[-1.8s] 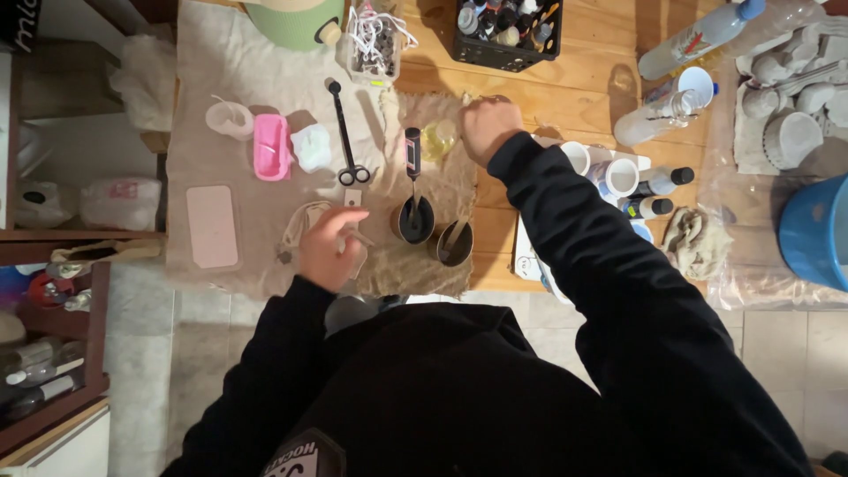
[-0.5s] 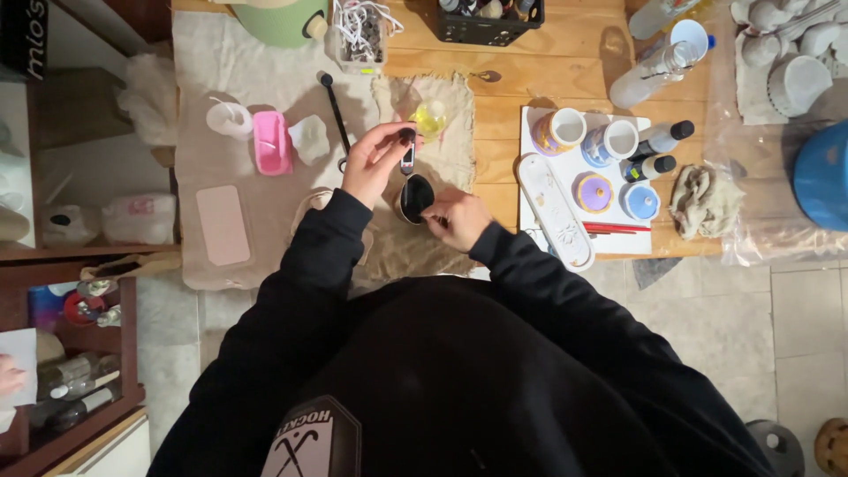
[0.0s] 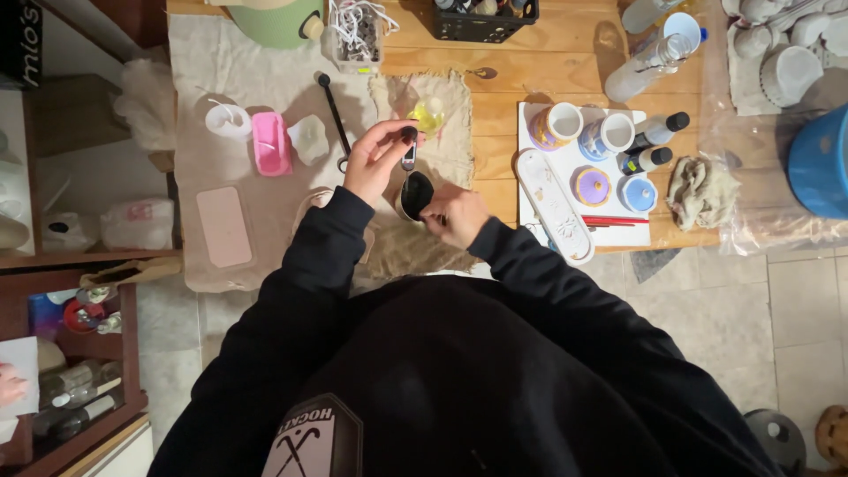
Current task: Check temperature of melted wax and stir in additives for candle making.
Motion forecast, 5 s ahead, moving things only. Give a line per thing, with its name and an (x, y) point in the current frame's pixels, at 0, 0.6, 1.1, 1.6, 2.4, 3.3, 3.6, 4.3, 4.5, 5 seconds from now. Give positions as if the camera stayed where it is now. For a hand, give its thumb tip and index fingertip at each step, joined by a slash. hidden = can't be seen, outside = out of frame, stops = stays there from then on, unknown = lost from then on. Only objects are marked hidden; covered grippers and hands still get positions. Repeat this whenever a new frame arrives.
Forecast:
wooden stir stick: (421, 213) (419, 193) (419, 187) (420, 189) (419, 192) (421, 188) (424, 205) (421, 207) (422, 188) (420, 189)
right hand: (431, 216)/(426, 213) (430, 197)/(425, 195) (428, 193)/(426, 190) (430, 196)/(427, 190) (428, 200)/(427, 195) (429, 195)/(428, 192) (431, 206)/(431, 204) (428, 210)/(428, 209) (429, 196)/(428, 193) (428, 195)/(427, 192)

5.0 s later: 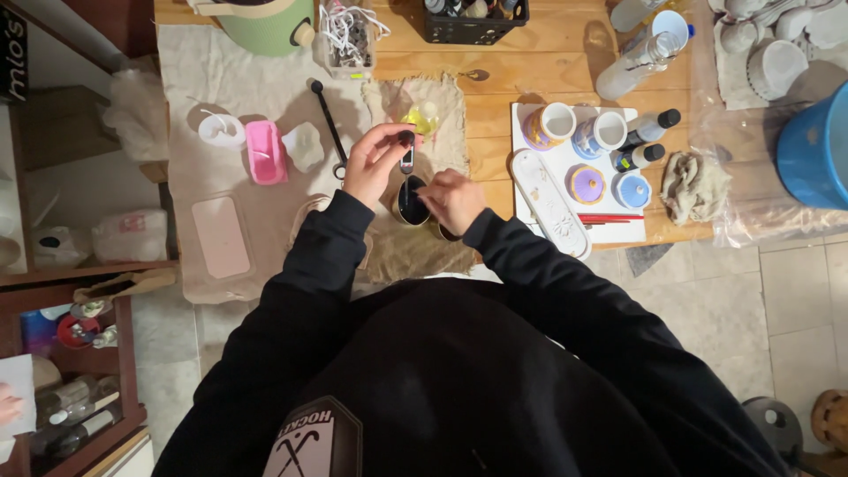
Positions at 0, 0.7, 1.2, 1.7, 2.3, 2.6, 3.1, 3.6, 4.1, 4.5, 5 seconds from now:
wooden stir stick: (416, 193) (420, 206) (418, 196) (419, 193) (422, 192) (420, 210) (412, 201) (421, 202) (424, 208) (420, 197) (418, 200)

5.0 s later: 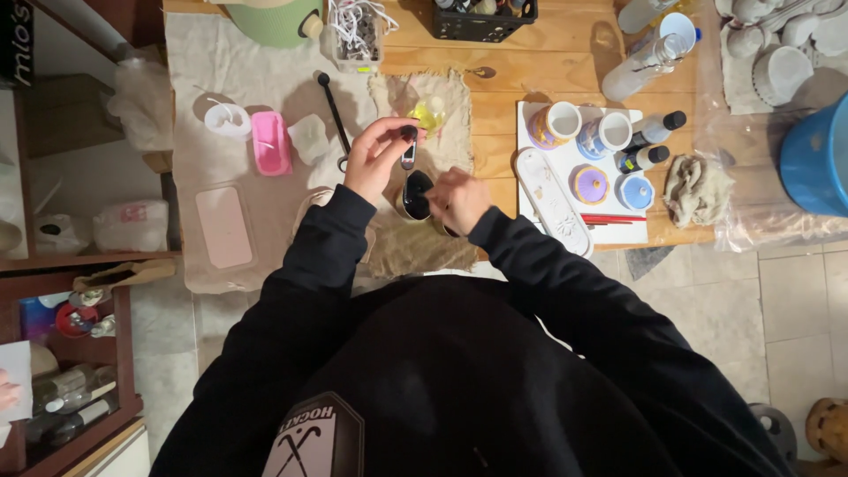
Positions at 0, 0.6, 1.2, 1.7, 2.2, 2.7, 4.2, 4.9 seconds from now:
wooden stir stick: hidden hidden hidden (458, 205) (466, 200) (465, 207) (465, 225) (458, 210)
left hand: (407, 138)/(413, 125) (408, 139)/(414, 126) (404, 132)/(410, 119) (394, 129)/(397, 108) (387, 119)/(400, 112) (395, 131)/(401, 122) stops
right hand: (435, 201)/(430, 197) (437, 206)/(432, 204) (436, 192)/(431, 186) (468, 194)/(469, 183) (473, 206)/(474, 203) (470, 211)/(472, 209) (470, 229)/(469, 224) (466, 214)/(466, 209)

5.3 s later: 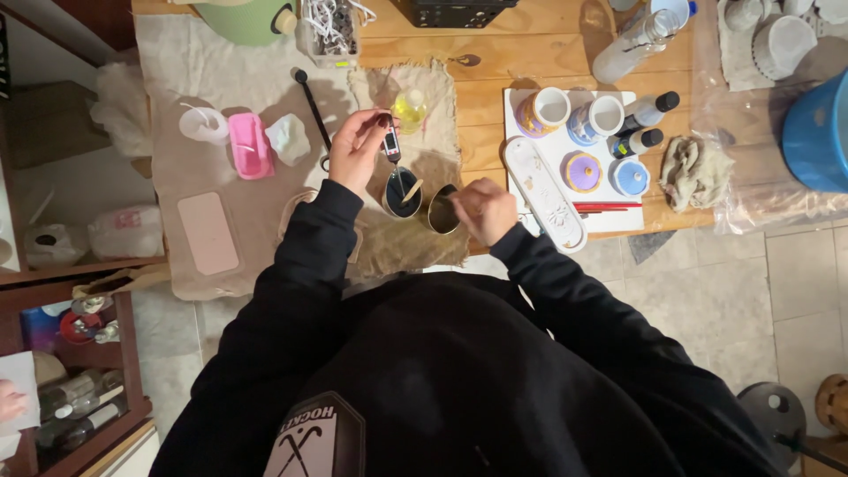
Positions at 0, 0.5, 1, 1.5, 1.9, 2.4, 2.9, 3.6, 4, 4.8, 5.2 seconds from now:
wooden stir stick: (412, 191) (412, 191) (410, 191) (407, 199) (396, 193) (389, 207) (397, 196) (394, 194) (395, 176) stops
wooden stir stick: (449, 197) (444, 216) hidden hidden hidden hidden hidden hidden hidden hidden hidden
left hand: (382, 124)/(386, 113) (382, 123)/(386, 113) (384, 127)/(386, 117) (386, 128)/(387, 110) (390, 135)/(391, 118) stops
right hand: (456, 204)/(456, 199) (457, 212)/(455, 207) (422, 186)/(420, 180) (411, 197)/(411, 197) (408, 190)/(408, 189) (411, 204)/(408, 202) (421, 192)/(420, 193) (417, 197)/(420, 197) (415, 184)/(418, 182) (408, 183)/(415, 184) (413, 178)/(420, 183)

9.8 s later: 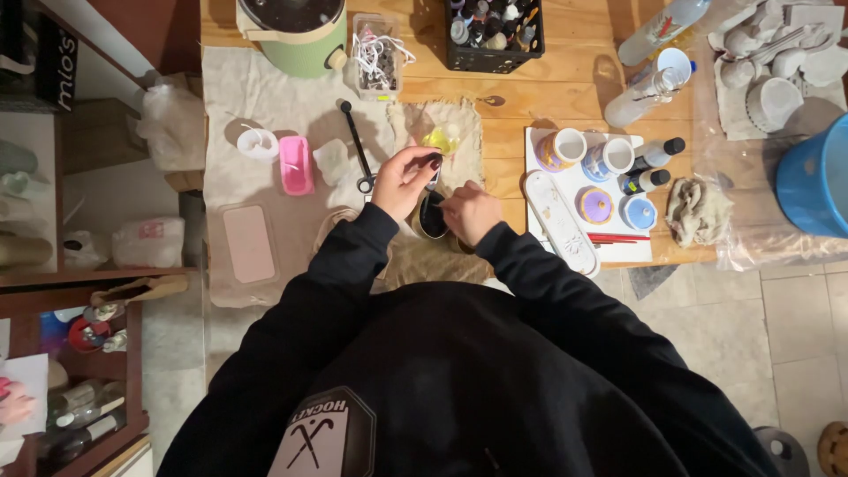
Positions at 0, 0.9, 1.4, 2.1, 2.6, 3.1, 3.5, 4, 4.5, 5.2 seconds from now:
wooden stir stick: (439, 204) (438, 207) (439, 221) (439, 212) (439, 207) (440, 218) (439, 212) (438, 220) (439, 226) (443, 204)
right hand: (447, 217)/(443, 211) (447, 220)/(444, 214) (446, 228)/(445, 222) (447, 220)/(446, 217) (446, 219)/(445, 212) (449, 226)/(445, 221) (446, 220)/(444, 216) (445, 227)/(443, 221) (446, 232)/(445, 228) (448, 214)/(447, 211)

